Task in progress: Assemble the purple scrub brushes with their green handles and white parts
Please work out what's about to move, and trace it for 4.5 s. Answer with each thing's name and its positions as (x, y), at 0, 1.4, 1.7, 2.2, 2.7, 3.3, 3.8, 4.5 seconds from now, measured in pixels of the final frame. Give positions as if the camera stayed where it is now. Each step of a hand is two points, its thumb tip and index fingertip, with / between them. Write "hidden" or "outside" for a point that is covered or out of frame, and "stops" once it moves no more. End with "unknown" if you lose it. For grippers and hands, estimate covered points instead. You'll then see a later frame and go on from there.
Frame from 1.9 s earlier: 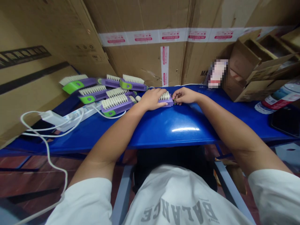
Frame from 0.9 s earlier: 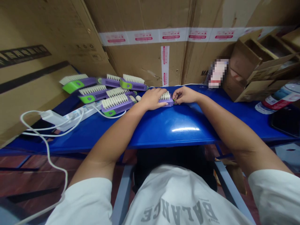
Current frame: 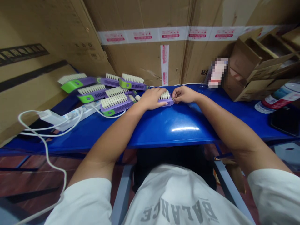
left hand: (165, 103)/(166, 91) (165, 104)/(166, 91) (165, 103)/(166, 91) (165, 104)/(166, 91) (165, 104)/(166, 91) (158, 89)/(161, 85) unknown

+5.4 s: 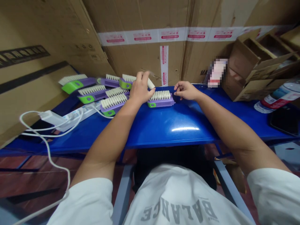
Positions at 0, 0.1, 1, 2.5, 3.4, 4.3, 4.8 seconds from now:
small white roller: (150, 83) (154, 82) (169, 89) (179, 98) (177, 99) stops
left hand: (153, 89)/(151, 72) (156, 90)/(155, 73) (169, 101)/(172, 82) (164, 105)/(163, 88) stops
right hand: (172, 97)/(175, 91) (170, 93)/(174, 88) (166, 92)/(170, 91) (175, 98)/(177, 95) (173, 100)/(175, 97) stops

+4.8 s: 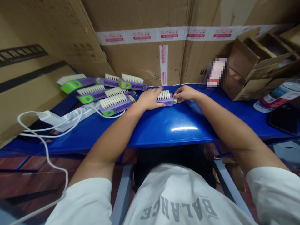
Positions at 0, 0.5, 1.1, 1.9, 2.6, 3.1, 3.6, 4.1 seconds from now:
right hand: (173, 100)/(173, 98) (173, 101)/(173, 98) (173, 101)/(173, 98) (173, 103)/(172, 97) (172, 106)/(170, 96) stops

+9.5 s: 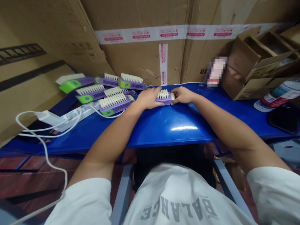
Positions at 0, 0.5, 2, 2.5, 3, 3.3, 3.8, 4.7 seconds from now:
purple scrub brush with green end: (160, 97) (161, 98) (162, 93) stops
small green end cap: hidden hidden hidden hidden (173, 83) (172, 84) (165, 91) (167, 91)
small white roller: (172, 96) (173, 95) (174, 92) (175, 90) (174, 88) (173, 88) (169, 90) (171, 90)
left hand: (162, 105)/(161, 88) (162, 104)/(162, 87) (161, 102)/(163, 85) (166, 102)/(167, 85) (166, 95)/(163, 81) (165, 101)/(163, 84) (167, 102)/(165, 87) (170, 103)/(170, 86)
right hand: (171, 105)/(168, 96) (172, 104)/(168, 94) (168, 84)/(168, 88) (171, 83)/(171, 85) (168, 83)/(169, 86) (167, 84)/(168, 85) (161, 98)/(161, 90) (162, 95)/(163, 90)

